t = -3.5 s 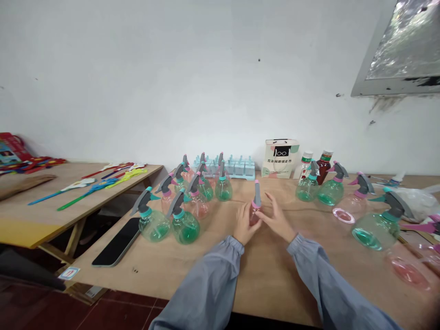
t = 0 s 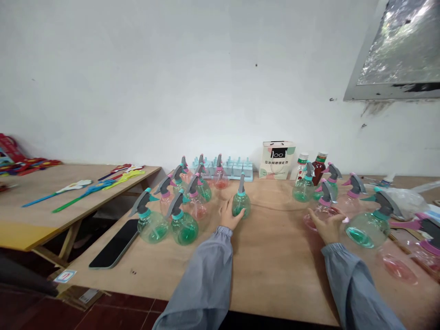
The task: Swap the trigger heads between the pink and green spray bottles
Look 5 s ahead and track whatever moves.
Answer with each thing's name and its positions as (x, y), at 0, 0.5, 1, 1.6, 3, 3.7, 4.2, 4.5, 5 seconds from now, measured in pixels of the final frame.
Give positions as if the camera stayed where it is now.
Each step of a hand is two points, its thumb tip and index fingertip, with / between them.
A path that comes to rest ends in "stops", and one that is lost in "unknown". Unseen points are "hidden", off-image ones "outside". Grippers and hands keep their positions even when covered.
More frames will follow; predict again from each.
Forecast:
pink spray bottle: (323, 213) (321, 205) (317, 202) stops
green spray bottle: (241, 204) (241, 204) (253, 211) (271, 225) (269, 227) (268, 229) (272, 226) (299, 230) (340, 227)
pink spray bottle: (219, 178) (219, 178) (219, 178) (220, 177) (235, 207) stops
left hand: (242, 210)/(235, 195) (242, 209)/(235, 195) (257, 220)/(248, 203) (230, 176)/(225, 169) (242, 215)/(241, 203) stops
right hand: (308, 210)/(332, 203) (311, 201)/(328, 197) (285, 214)/(295, 202) (264, 209)/(271, 195) (280, 195)/(267, 198) (277, 198)/(267, 200) (282, 196)/(274, 195) (308, 208)/(309, 201) (343, 207)/(349, 200)

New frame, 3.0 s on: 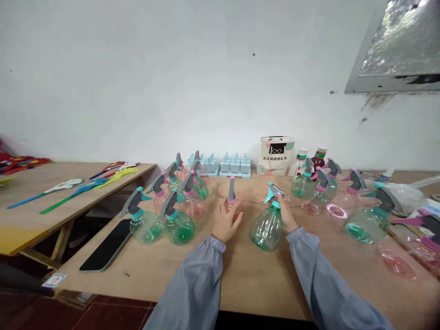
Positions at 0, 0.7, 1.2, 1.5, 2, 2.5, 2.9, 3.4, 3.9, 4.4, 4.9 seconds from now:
green spray bottle: (267, 225) (266, 228) (271, 224) (297, 227) (339, 224) stops
pink spray bottle: (232, 206) (232, 206) (231, 206) (232, 207) (231, 206) (240, 209) (262, 221) (269, 227) (273, 228) (271, 235) (268, 237)
green spray bottle: (179, 225) (179, 225) (179, 225) (179, 225) (179, 225) (179, 225) (179, 225) (178, 226) (219, 218) (229, 204) (230, 206)
left hand: (239, 213)/(239, 201) (239, 214)/(239, 201) (239, 214)/(239, 201) (239, 214)/(240, 201) (239, 214)/(239, 201) (247, 219)/(248, 204) (264, 248)/(267, 228) (181, 224)/(163, 214) (227, 220)/(216, 207) (235, 209)/(224, 195) (235, 211)/(223, 196)
right hand: (279, 193)/(265, 196) (275, 195)/(266, 197) (280, 194)/(272, 193) (307, 205)/(308, 198) (343, 203)/(348, 196) (307, 229)/(317, 216) (257, 209)/(266, 193) (269, 204)/(269, 199) (279, 203)/(276, 201) (275, 202)/(268, 201) (274, 204)/(266, 202)

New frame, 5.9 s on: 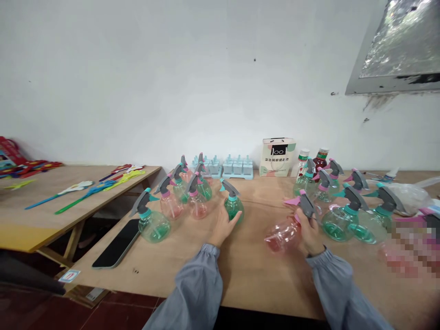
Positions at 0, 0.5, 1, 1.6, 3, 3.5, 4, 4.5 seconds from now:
pink spray bottle: (286, 234) (369, 256) (367, 251) stops
green spray bottle: (234, 207) (232, 208) (236, 208) (254, 224) (262, 228) (264, 228) (266, 224) (280, 211)
pink spray bottle: (198, 204) (198, 204) (198, 204) (198, 204) (226, 204) stops
left hand: (239, 211)/(226, 197) (238, 211)/(225, 197) (241, 214)/(230, 198) (211, 206)/(205, 197) (232, 208)/(221, 197) stops
right hand: (296, 209)/(295, 208) (376, 235)/(377, 231) (329, 241)/(333, 227) (245, 211)/(241, 204) (267, 201)/(263, 201) (269, 199)/(265, 200) (266, 197)/(264, 195) (273, 197)/(284, 187)

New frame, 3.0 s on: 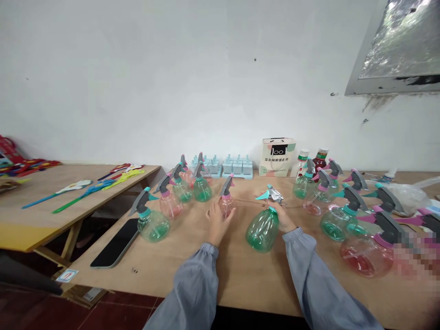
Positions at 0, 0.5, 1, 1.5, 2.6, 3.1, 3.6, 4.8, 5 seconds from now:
green spray bottle: (263, 228) (264, 228) (266, 224) (281, 211) (284, 185) stops
pink spray bottle: (226, 204) (227, 205) (227, 205) (226, 205) (228, 204) (251, 217) (266, 220) (267, 232) (267, 233)
green spray bottle: (201, 189) (201, 189) (201, 189) (201, 189) (201, 189) (201, 189) (203, 186) (232, 203) (232, 202)
left hand: (232, 208)/(221, 197) (232, 208)/(222, 197) (232, 208)/(222, 197) (232, 208)/(221, 197) (233, 209)/(222, 197) (254, 226)/(242, 203) (211, 189)/(197, 179) (237, 209)/(225, 194) (237, 209)/(225, 194)
right hand: (268, 201)/(263, 201) (270, 199)/(266, 200) (267, 197)/(265, 195) (274, 197)/(284, 187) (274, 189)/(295, 187) (252, 205)/(261, 189) (264, 203)/(273, 189) (276, 206)/(264, 197) (276, 207)/(265, 197)

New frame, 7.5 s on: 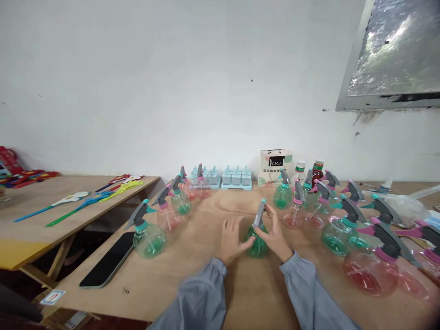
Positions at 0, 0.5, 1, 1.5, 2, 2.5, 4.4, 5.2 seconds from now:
green spray bottle: (257, 239) (261, 239) (260, 244) (266, 243) (267, 242) (265, 241) (305, 231) (305, 231)
pink spray bottle: (201, 186) (213, 198) (225, 212) (229, 218) (231, 218) (231, 217) (261, 234) (270, 236)
right hand: (254, 224)/(264, 204) (257, 225)/(262, 207) (268, 217)/(262, 212) (279, 211)/(272, 211) (277, 212)/(272, 213) (276, 214)/(273, 215) (255, 212)/(256, 206) (261, 216)/(264, 205)

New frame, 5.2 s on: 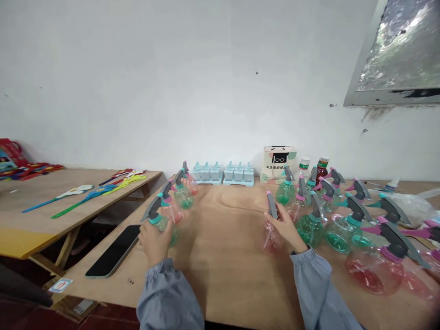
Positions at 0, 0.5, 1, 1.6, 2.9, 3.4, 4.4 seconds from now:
pink spray bottle: (273, 233) (273, 249) (272, 250) (272, 250) (322, 270) (324, 261) (324, 261)
green spray bottle: (160, 230) (232, 211) (233, 212) (233, 213) (233, 214) (234, 214) (253, 236)
left hand: (170, 219)/(155, 218) (240, 214)/(227, 203) (240, 217)/(227, 204) (240, 217)/(227, 204) (240, 217)/(227, 204) (239, 219)/(229, 206) (175, 206)/(149, 208)
right hand: (264, 213)/(267, 202) (278, 209)/(265, 212) (283, 212)/(268, 214) (278, 210)/(269, 213) (322, 255)/(320, 242) unknown

